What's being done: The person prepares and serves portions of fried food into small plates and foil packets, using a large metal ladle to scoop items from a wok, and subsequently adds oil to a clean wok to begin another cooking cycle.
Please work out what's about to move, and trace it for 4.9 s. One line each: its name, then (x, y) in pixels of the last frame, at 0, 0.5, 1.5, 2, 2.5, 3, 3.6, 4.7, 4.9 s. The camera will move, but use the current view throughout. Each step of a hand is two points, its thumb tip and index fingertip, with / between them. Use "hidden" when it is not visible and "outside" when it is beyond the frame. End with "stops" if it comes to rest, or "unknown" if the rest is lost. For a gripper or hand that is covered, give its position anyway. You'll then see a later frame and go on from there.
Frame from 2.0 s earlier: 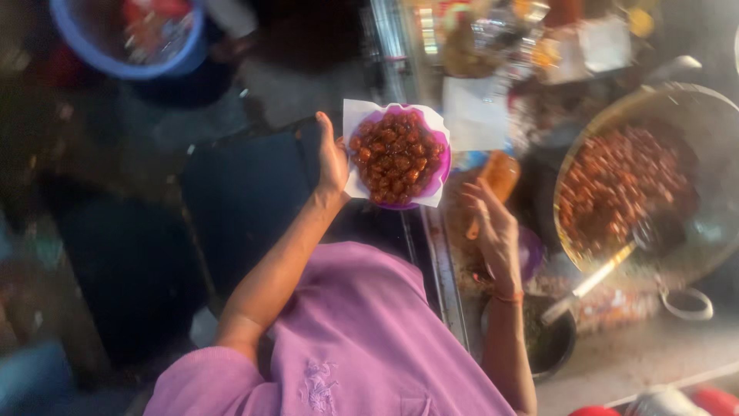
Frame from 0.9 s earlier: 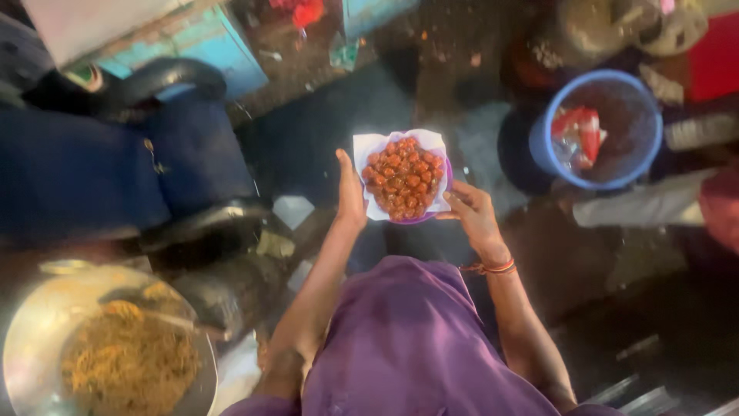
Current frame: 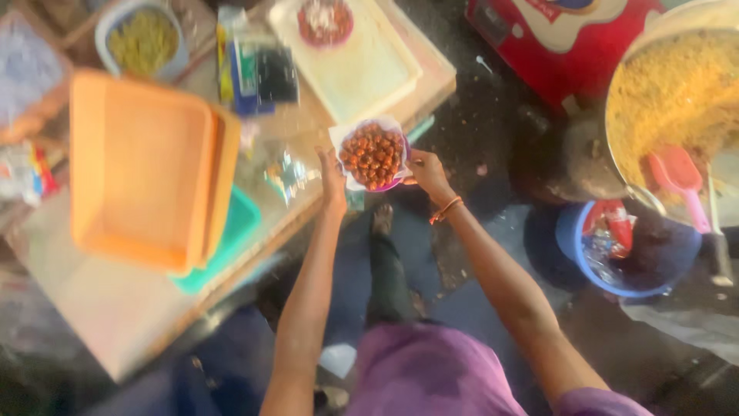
purple plate of fried food with paper liner: (372, 154) (375, 87) hidden hidden hidden hidden hidden hidden hidden
left hand: (319, 151)/(345, 142) (324, 62)/(338, 70) (480, 389)/(478, 385) outside outside outside outside outside outside
right hand: (405, 161)/(400, 155) (408, 98)/(405, 90) outside outside outside outside outside outside outside

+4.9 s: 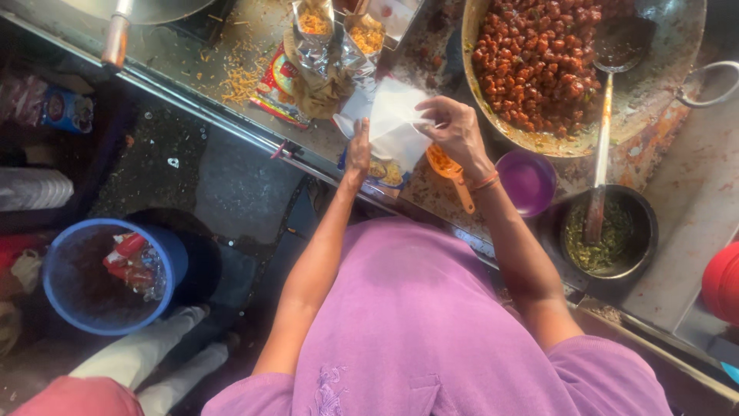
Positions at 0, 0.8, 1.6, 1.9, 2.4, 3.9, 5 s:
white paper liner sheet: (398, 121) (423, 136) (389, 171) (411, 160) (399, 188) (401, 248) (398, 197)
left hand: (361, 121)/(363, 117) (385, 139)/(383, 132) (369, 174)/(367, 169) (375, 131)/(343, 82) (425, 133)/(409, 144) (412, 276)/(400, 254) (405, 183)/(417, 186)
right hand: (418, 123)/(422, 115) (482, 125)/(486, 122) (422, 150)/(405, 129) (424, 137)/(420, 137) (416, 150)/(426, 149) (515, 218)/(518, 214) (525, 223)/(528, 220)

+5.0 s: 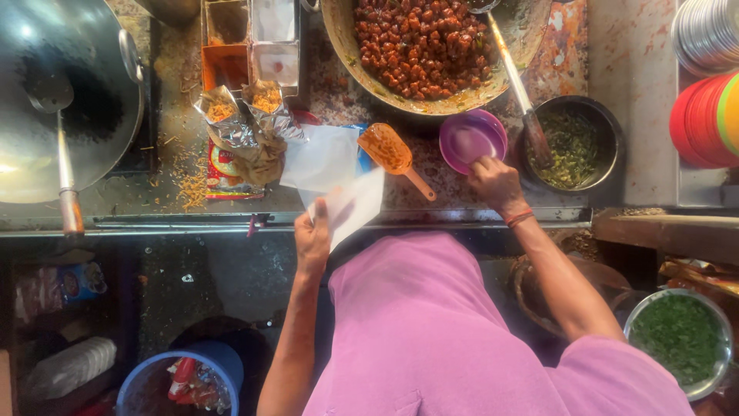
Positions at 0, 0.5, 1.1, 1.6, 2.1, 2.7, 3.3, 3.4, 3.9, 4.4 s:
purple plastic plate: (473, 141) (389, 140) (369, 132) (356, 139) (338, 143) (335, 71) (400, 19) (398, 4) (382, 10) (374, 11)
white paper liner sheet: (352, 208) (397, 148) (371, 146) (356, 147) (339, 149) (337, 78) (401, 18) (399, 6) (383, 12) (375, 14)
long metal ladle: (509, 64) (509, 64) (509, 64) (534, 50) (562, 55) (507, 76) (474, 69) (480, 56) (510, 32) (485, 35)
left hand: (326, 200)/(346, 195) (422, 201)/(437, 158) (341, 135)/(348, 138) (315, 131)/(330, 135) (290, 136)/(310, 138) (290, 81)/(296, 76) (337, 10)/(346, 15) (336, 7)/(348, 14) (316, 11)/(339, 12) (308, 13)/(332, 20)
right hand: (471, 172)/(471, 169) (430, 204)/(432, 194) (423, 171)/(442, 134) (559, 110)/(558, 96) (602, 94)/(611, 100) (539, 143)/(529, 130) (534, 172)/(544, 135) (544, 161)/(552, 123) (560, 141)/(577, 100) (539, 150)/(551, 110)

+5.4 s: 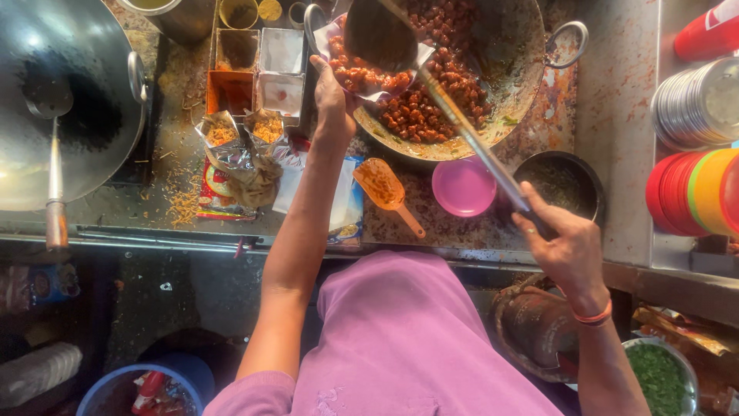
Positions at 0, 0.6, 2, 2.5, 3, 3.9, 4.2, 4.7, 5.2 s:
purple plastic plate: (371, 60) (374, 66) (339, 80) (345, 82) (374, 83) (352, 91) (352, 92) (378, 91) (386, 86)
white paper liner sheet: (372, 61) (374, 67) (339, 79) (347, 83) (376, 82) (353, 90) (353, 91) (380, 91) (388, 87)
long metal ladle: (456, 118) (458, 97) (508, 105) (531, 104) (530, 112) (502, 112) (500, 111) (497, 122) (483, 117)
left hand: (314, 58)/(342, 59) (315, 62)/(343, 58) (280, 90)/(301, 79) (290, 89)/(311, 77) (317, 84)/(345, 79) (294, 95)/(316, 84) (294, 97)/(316, 86) (319, 91)/(342, 85) (326, 89)/(352, 82)
right hand: (514, 217)/(526, 179) (505, 199)/(518, 164) (525, 164)/(541, 146) (546, 193)/(557, 170) (546, 195)/(568, 170) (511, 176)/(529, 162) (507, 168)/(517, 160) (527, 222)/(543, 197) (513, 223)/(533, 198)

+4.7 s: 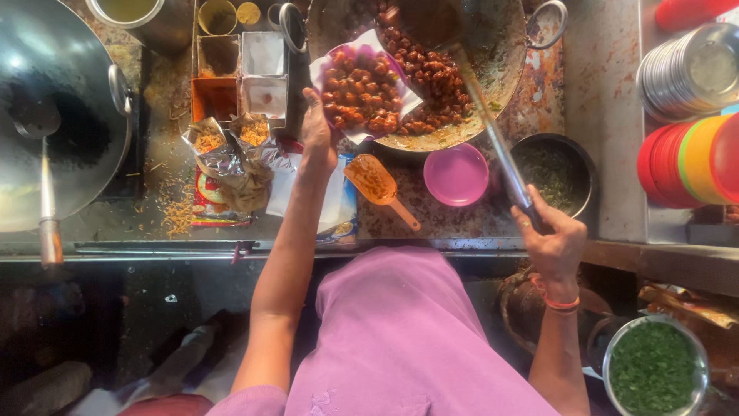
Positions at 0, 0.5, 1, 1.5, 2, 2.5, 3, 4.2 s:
purple plastic plate: (363, 88) (369, 82) (330, 155) (305, 248) outside outside outside outside
white paper liner sheet: (365, 88) (372, 83) (331, 153) (306, 247) outside outside outside outside
long metal ladle: (483, 110) (470, 105) (491, 117) (485, 74) stops
left hand: (303, 91)/(327, 84) (309, 89)/(336, 80) (267, 177)/(295, 156) (251, 289)/(270, 255) outside outside outside outside
right hand: (517, 208)/(532, 182) (504, 210)/(522, 183) (496, 176)/(503, 168) (348, 228)/(335, 215) outside/(322, 414) outside outside outside

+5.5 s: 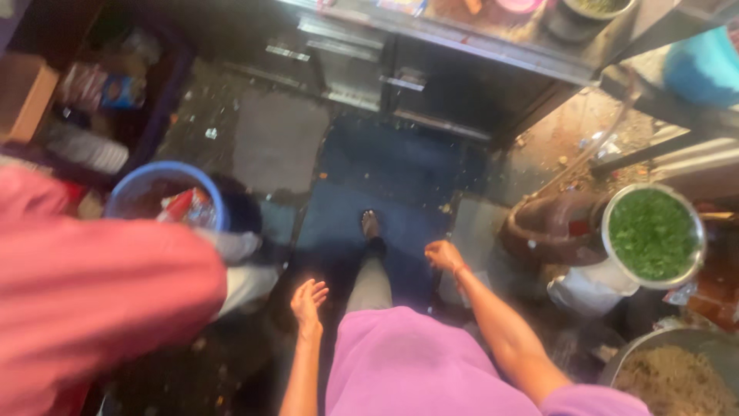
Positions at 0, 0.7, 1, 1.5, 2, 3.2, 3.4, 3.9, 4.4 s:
left hand: (310, 280)/(313, 276) outside outside (390, 34)/(380, 28) (422, 27)/(415, 23) (401, 23)/(399, 25) (404, 20)/(397, 19) (400, 12)/(392, 10) (410, 23)/(411, 30)
right hand: (420, 250)/(419, 245) (508, 115)/(506, 116) (524, 22)/(520, 21) outside outside outside outside outside outside

